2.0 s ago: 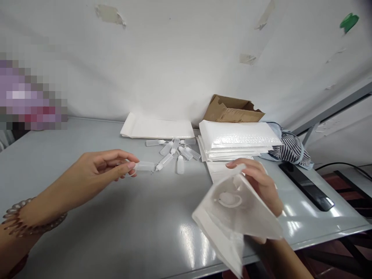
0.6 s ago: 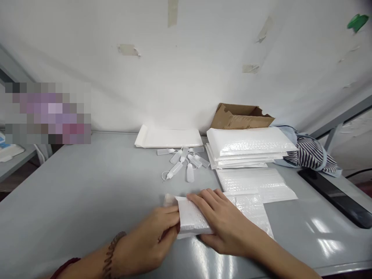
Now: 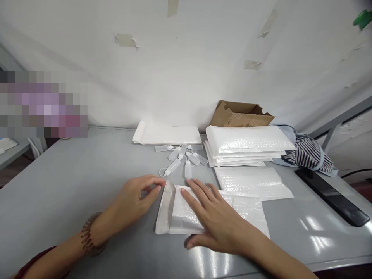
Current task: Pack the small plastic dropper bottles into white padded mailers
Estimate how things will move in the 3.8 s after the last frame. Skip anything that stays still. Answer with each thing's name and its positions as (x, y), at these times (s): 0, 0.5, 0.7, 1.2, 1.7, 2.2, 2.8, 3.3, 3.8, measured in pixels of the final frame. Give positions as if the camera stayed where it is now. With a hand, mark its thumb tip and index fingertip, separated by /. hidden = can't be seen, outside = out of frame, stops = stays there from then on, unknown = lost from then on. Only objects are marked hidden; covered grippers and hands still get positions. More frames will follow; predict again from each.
white padded bubble mailer: (215, 213) (214, 216) (213, 216) (219, 213) (218, 211) (220, 213) (221, 216) (234, 216) (244, 185)
left hand: (162, 186)/(168, 185) (164, 207)/(159, 213) (163, 208)/(158, 212) (174, 210)/(175, 216) (167, 213)/(176, 205) (172, 219)/(178, 201) (164, 211)/(180, 209) (168, 220)/(187, 202) (222, 195)/(213, 204)
right hand: (186, 249)/(182, 192) (190, 220)/(187, 211) (191, 221)/(181, 218) (186, 226)/(177, 213) (183, 236)/(177, 207) (190, 236)/(177, 207) (184, 230)/(171, 213) (191, 229)/(181, 215) (210, 232)/(200, 238)

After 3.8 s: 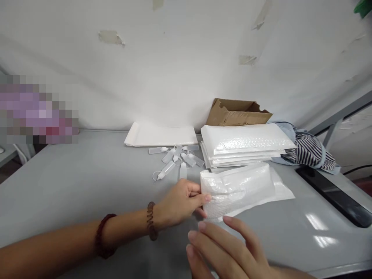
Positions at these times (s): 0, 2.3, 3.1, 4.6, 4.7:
white padded bubble mailer: (238, 191) (259, 177) stops
white padded bubble mailer: (162, 135) (162, 135) (165, 135) (179, 215) (185, 196)
left hand: (217, 201)/(207, 211) (132, 139)/(126, 141) (139, 137)/(136, 133) unknown
right hand: (200, 248)/(191, 253) (209, 213)/(199, 201) (211, 202)/(198, 201) (217, 221)/(213, 183) (216, 230)/(214, 180)

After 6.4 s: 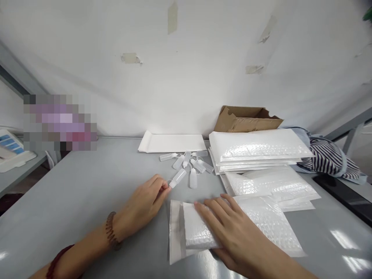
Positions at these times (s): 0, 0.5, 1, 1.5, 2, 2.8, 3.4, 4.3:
white padded bubble mailer: (235, 229) (237, 226) (237, 232) (235, 235) (236, 237) (236, 237) (236, 235) (234, 234)
small plastic dropper bottle: (177, 178) (168, 224) hidden hidden hidden hidden hidden hidden
small plastic dropper bottle: (167, 157) (167, 157) (167, 157) (167, 157) (167, 157) (159, 187) (172, 224) hidden
left hand: (169, 187)/(164, 195) (152, 229)/(145, 235) (185, 248)/(192, 252) (167, 219)/(169, 229) (161, 171)/(166, 167) (161, 189)/(163, 180) (166, 236)/(182, 222) (179, 239)/(177, 248)
right hand: (208, 241)/(194, 205) (213, 238)/(197, 203) (204, 246)/(193, 215) (209, 252)/(192, 216) (212, 253)/(191, 217) (213, 254)/(191, 217) (215, 249)/(192, 212) (209, 254)/(191, 214)

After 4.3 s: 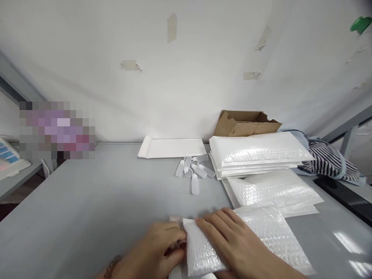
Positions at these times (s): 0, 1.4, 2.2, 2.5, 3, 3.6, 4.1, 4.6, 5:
white padded bubble mailer: (239, 244) (238, 250) (208, 246) (199, 248) (205, 254) (206, 252) (206, 252) (206, 253) (206, 256)
left hand: (183, 251)/(180, 262) (197, 267)/outside (158, 230)/(143, 234) (159, 223)/(146, 228) (165, 221)/(151, 231) (159, 230)/(157, 232) (165, 219)/(162, 214) (161, 220)/(161, 208) (158, 221)/(159, 218)
right hand: (215, 266)/(194, 223) outside/(193, 230) outside/(189, 250) (187, 268)/(174, 245) (177, 276)/(165, 254) outside outside/(155, 275) outside/(155, 278) outside

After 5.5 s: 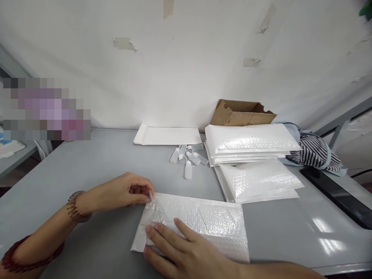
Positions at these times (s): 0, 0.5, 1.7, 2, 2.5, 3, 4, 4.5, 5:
white padded bubble mailer: (194, 229) (193, 228) (186, 223) (177, 216) (245, 193) (269, 176) stops
white padded bubble mailer: (168, 135) (168, 135) (168, 135) (168, 135) (168, 135) (168, 135) (172, 135) (142, 118) (154, 149)
left hand: (153, 200)/(152, 203) (157, 195)/(151, 190) (139, 220)/(150, 214) (146, 214)/(150, 216) (195, 194)/(190, 205) (243, 178)/(234, 183) (146, 135)/(143, 135) (114, 119)/(116, 123) unknown
right hand: (160, 275)/(148, 248) (159, 278)/(144, 252) (193, 250)/(169, 211) (202, 230)/(177, 211) unknown

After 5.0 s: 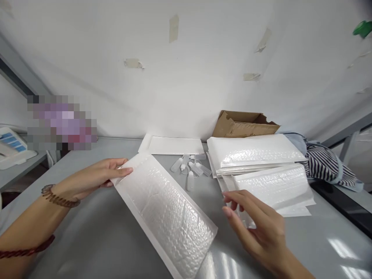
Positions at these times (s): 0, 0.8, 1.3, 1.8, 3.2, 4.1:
white padded bubble mailer: (157, 159) (185, 245) (193, 239) (194, 239) (206, 234) (205, 235)
small plastic dropper bottle: (177, 164) (177, 164) (167, 165) (154, 192) hidden hidden
right hand: (229, 208)/(224, 199) outside/(176, 223) (186, 278)/(183, 213) (192, 265)/(181, 212) (195, 250)/(185, 208) (196, 251)/(187, 206)

